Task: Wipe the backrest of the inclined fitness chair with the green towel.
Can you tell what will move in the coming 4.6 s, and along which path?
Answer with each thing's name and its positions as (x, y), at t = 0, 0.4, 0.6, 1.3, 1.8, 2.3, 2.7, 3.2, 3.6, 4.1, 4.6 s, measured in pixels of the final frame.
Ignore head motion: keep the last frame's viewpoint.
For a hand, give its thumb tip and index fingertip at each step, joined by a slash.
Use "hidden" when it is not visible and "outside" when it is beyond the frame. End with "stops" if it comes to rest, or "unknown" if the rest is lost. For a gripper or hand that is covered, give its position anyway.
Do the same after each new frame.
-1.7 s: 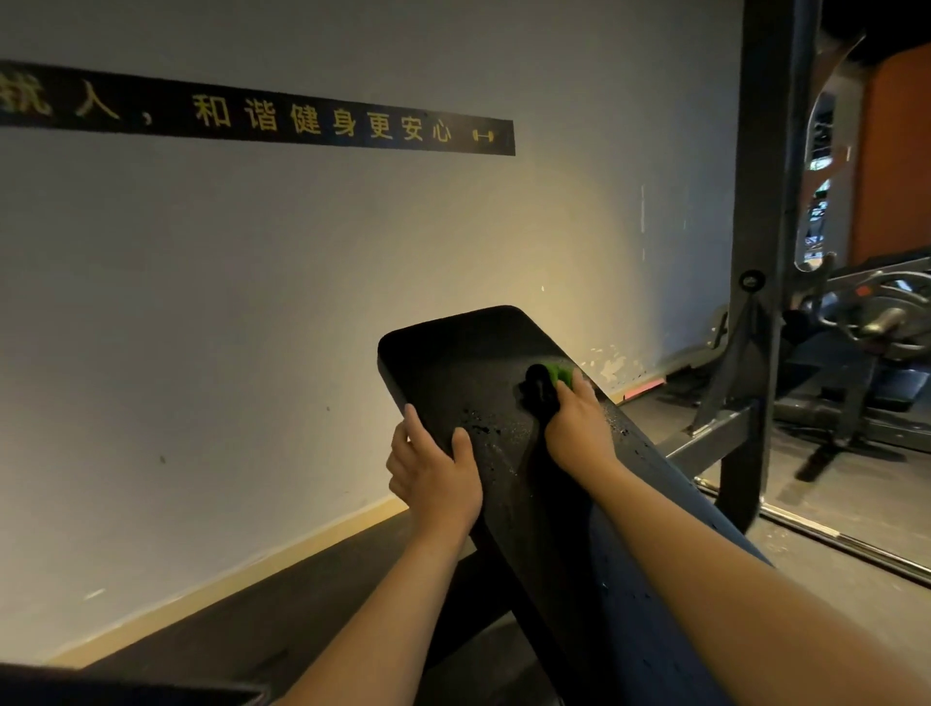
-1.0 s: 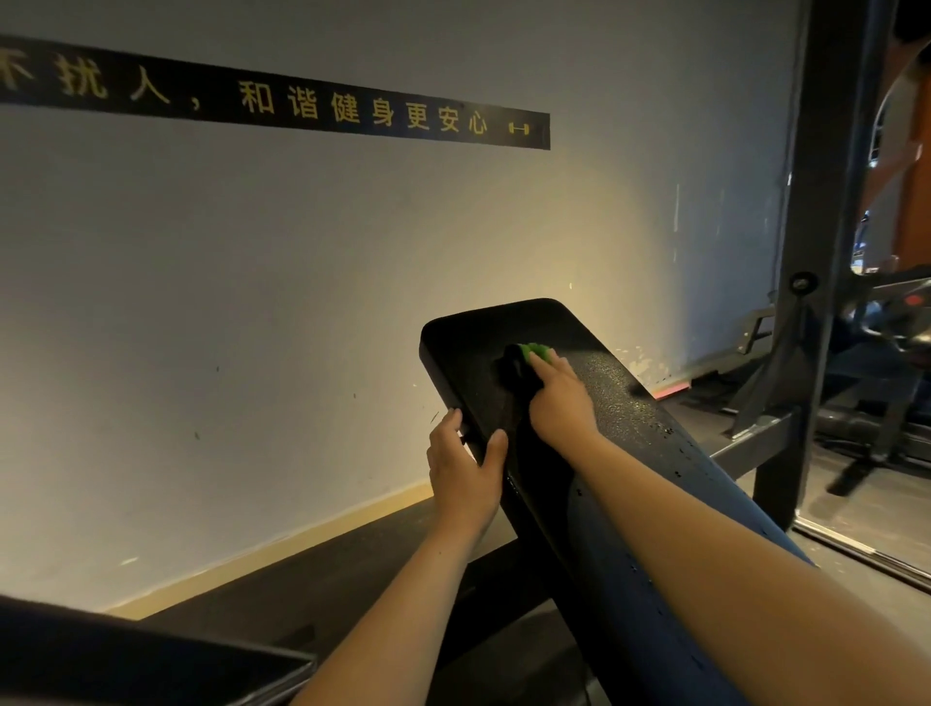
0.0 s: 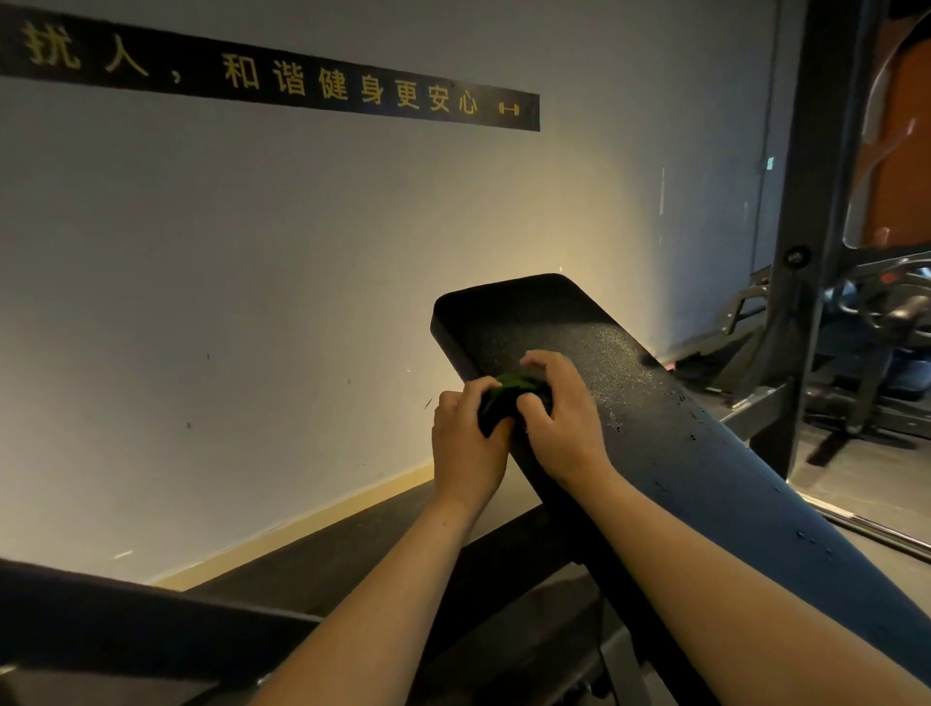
green towel with black trim: (512, 397) (460, 348) (483, 369) (507, 391) (555, 445) (546, 432) (550, 460) (528, 407) (516, 406) (609, 352) (564, 362)
left hand: (511, 408)/(502, 382) (465, 369)/(454, 338) (482, 392)/(477, 363) (505, 413)/(496, 376) (554, 473)/(567, 442) (548, 464)/(550, 429) (556, 505)/(565, 456) (544, 439)/(507, 366) (540, 433)/(494, 382) (567, 409)/(528, 365) (568, 410)/(539, 368)
right hand: (525, 394)/(522, 363) (519, 391)/(514, 375) (525, 390)/(514, 373) (559, 429)/(548, 411) (580, 433)/(563, 408) (586, 429)/(567, 405) (580, 429)/(562, 408) (540, 417)/(511, 403) (531, 414)/(501, 398) (629, 360)/(600, 336) (570, 380)/(547, 352)

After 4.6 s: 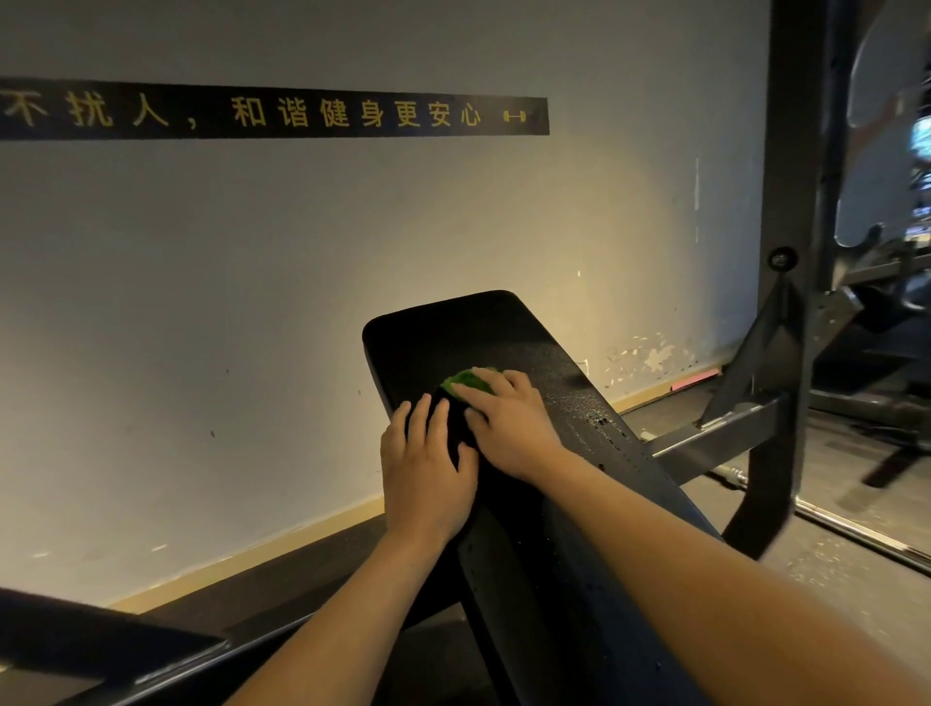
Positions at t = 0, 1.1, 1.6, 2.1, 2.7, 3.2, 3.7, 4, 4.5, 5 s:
green towel with black trim: (468, 386) (572, 392) (509, 412) (586, 405) (611, 412) (492, 440) (615, 428) (531, 445) (526, 425) (455, 473)
left hand: (461, 436)/(438, 393) (494, 448)/(477, 410) (496, 462)/(481, 417) (502, 466)/(488, 424) (489, 490)/(467, 447) (487, 497)/(435, 449) (491, 505)/(443, 462) (489, 508)/(435, 463) (483, 515)/(411, 475) (462, 533)/(385, 472)
right hand: (471, 404)/(453, 376) (584, 410)/(578, 380) (526, 434)/(508, 408) (596, 433)/(586, 396) (621, 445)/(617, 402) (513, 475)/(492, 430) (622, 468)/(624, 414) (547, 486)/(530, 434) (542, 461)/(531, 416) (490, 496)/(460, 462)

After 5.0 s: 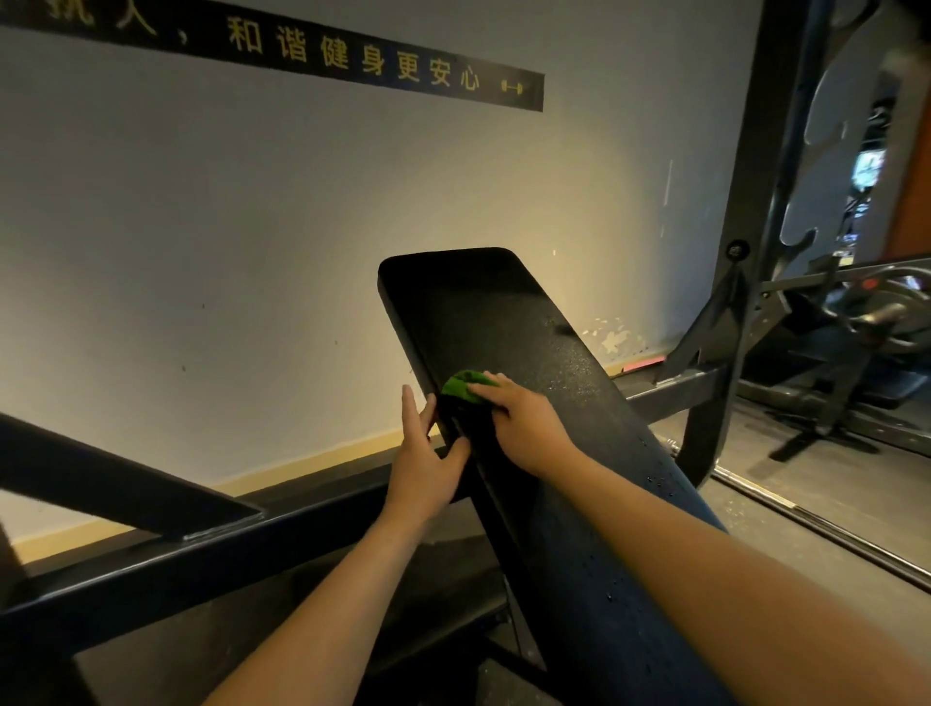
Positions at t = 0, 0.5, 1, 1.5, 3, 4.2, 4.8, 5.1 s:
green towel with black trim: (465, 389) (441, 389) (440, 426) (428, 392) (454, 445) (525, 539) (506, 496) (544, 427)
left hand: (471, 433)/(408, 382) (460, 438)/(407, 392) (450, 438)/(436, 385) (429, 416)/(429, 383) (456, 462)/(458, 435) (533, 559)/(541, 533) (514, 516)/(485, 436) (535, 485)/(484, 429)
right hand: (494, 408)/(470, 381) (465, 403)/(444, 384) (440, 430)/(437, 388) (488, 444)/(481, 426) (518, 487)/(517, 461) (553, 508)/(529, 482) (503, 498)/(473, 474) (561, 426)/(535, 405)

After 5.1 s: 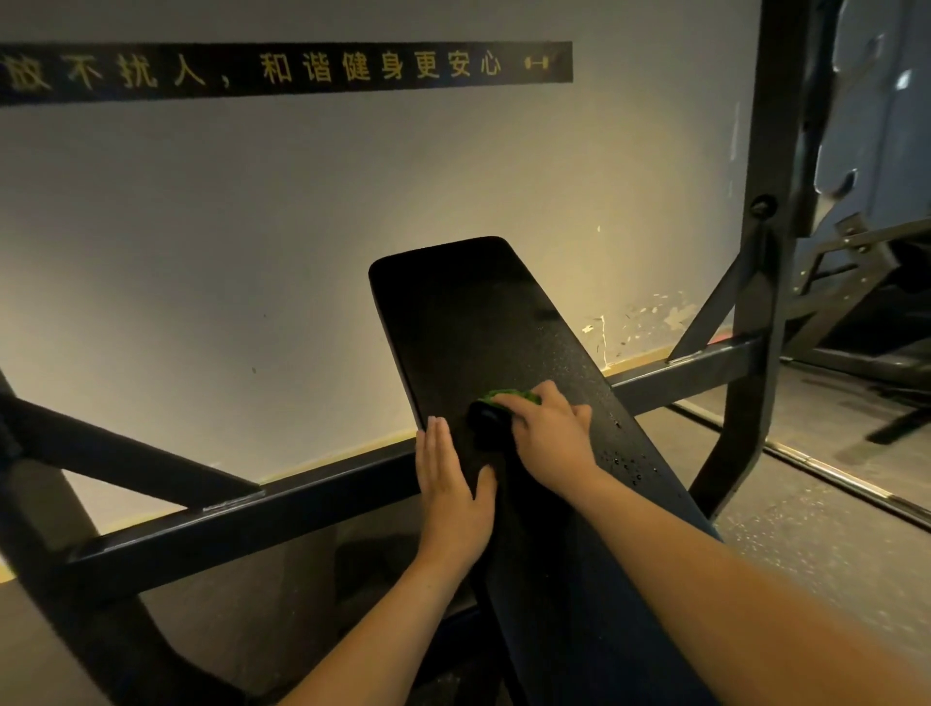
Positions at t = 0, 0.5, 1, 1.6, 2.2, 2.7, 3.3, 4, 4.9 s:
green towel with black trim: (502, 409) (455, 410) (595, 386) (567, 399) (536, 423) (634, 429) (644, 430) (642, 447) (604, 429)
left hand: (487, 464)/(437, 413) (490, 469)/(430, 422) (501, 462)/(493, 424) (519, 471)/(515, 427) (518, 477)/(512, 439) (517, 495)/(518, 449) (531, 514)/(524, 469) (530, 517)/(525, 472) (521, 522)/(493, 473)
right hand: (517, 408)/(494, 388) (459, 421)/(445, 391) (603, 403)/(600, 369) (577, 423)/(567, 385) (546, 453)/(531, 416) (633, 454)/(643, 418) (651, 460)/(646, 429) (645, 485)/(636, 445) (600, 456)/(595, 417)

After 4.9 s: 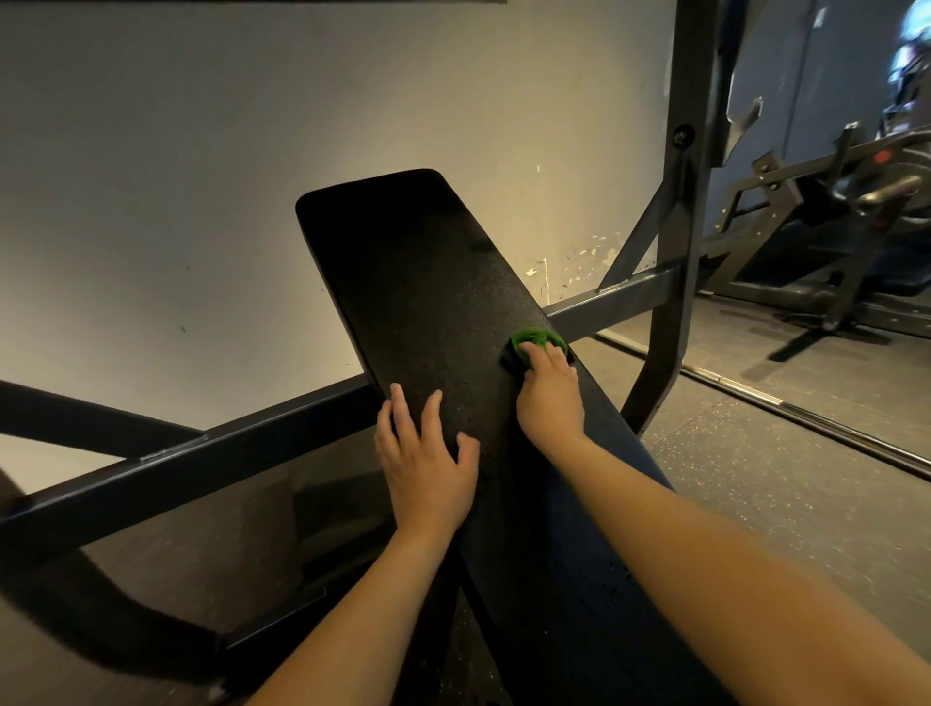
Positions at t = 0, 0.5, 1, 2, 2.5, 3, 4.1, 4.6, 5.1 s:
green towel with black trim: (535, 348) (459, 349) (497, 364) (433, 374) (456, 374) (402, 421) (377, 386) (404, 457) (391, 435)
left hand: (461, 435)/(433, 394) (457, 432)/(405, 387) (450, 433)/(401, 387) (452, 452)/(392, 419) (442, 466)/(390, 422) (440, 485)/(359, 422) (383, 413)/(389, 384) (407, 486)/(408, 466) (400, 460)/(398, 439)
right hand: (532, 372)/(527, 339) (473, 375)/(447, 353) (503, 393)/(482, 361) (446, 403)/(415, 378) (468, 406)/(442, 366) (418, 459)/(386, 432) (447, 458)/(436, 431) (453, 462)/(450, 438) (473, 460)/(457, 438)

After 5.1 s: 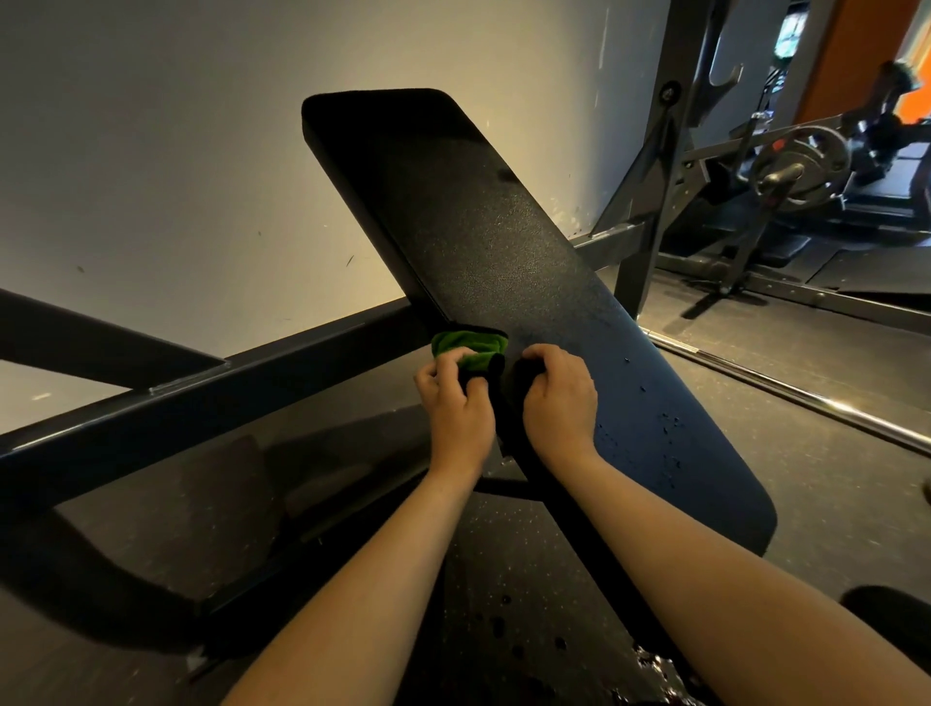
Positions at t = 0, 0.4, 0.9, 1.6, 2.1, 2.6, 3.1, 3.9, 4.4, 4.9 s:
green towel with black trim: (470, 351) (512, 422) (485, 371) (519, 441) (542, 472) (556, 423) (519, 386) (552, 360) (582, 351) (554, 328)
left hand: (477, 376)/(481, 354) (521, 453)/(531, 431) (494, 399)/(492, 372) (523, 472)/(529, 442) (551, 512)/(562, 485) (536, 471)/(543, 422) (513, 431)/(483, 363) (539, 437)/(508, 360) (561, 416)/(547, 359) (569, 402)/(546, 356)
right hand: (547, 374)/(527, 355) (558, 421)/(549, 382) (570, 417)/(558, 393) (583, 455)/(565, 419) (595, 446)/(565, 427) (549, 446)/(550, 398) (522, 411)/(512, 373) (545, 386)/(543, 342) (589, 383)/(572, 352) (568, 362)/(545, 330)

